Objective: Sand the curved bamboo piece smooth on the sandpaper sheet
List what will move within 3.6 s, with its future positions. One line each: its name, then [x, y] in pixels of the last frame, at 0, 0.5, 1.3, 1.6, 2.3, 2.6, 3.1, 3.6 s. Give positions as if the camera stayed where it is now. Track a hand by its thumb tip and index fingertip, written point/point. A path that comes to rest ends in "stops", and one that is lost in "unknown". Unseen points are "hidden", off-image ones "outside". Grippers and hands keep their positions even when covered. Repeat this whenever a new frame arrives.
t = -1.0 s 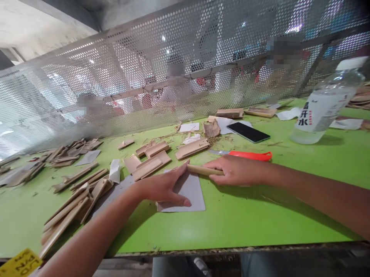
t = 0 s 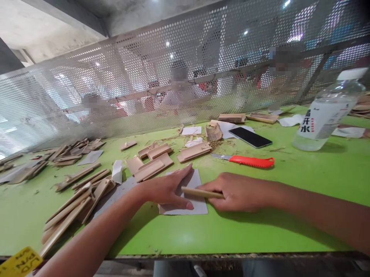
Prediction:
curved bamboo piece: [202, 193] [203, 195] [205, 185] [207, 183] [208, 178] [206, 183] [207, 183] [207, 190]
right hand: [220, 200]/[210, 203] [205, 203]/[218, 205] [208, 197]/[213, 201] [211, 195]/[216, 199] [210, 191]/[221, 193] [211, 194]/[221, 197] [212, 192]/[222, 194] [212, 198]/[223, 200]

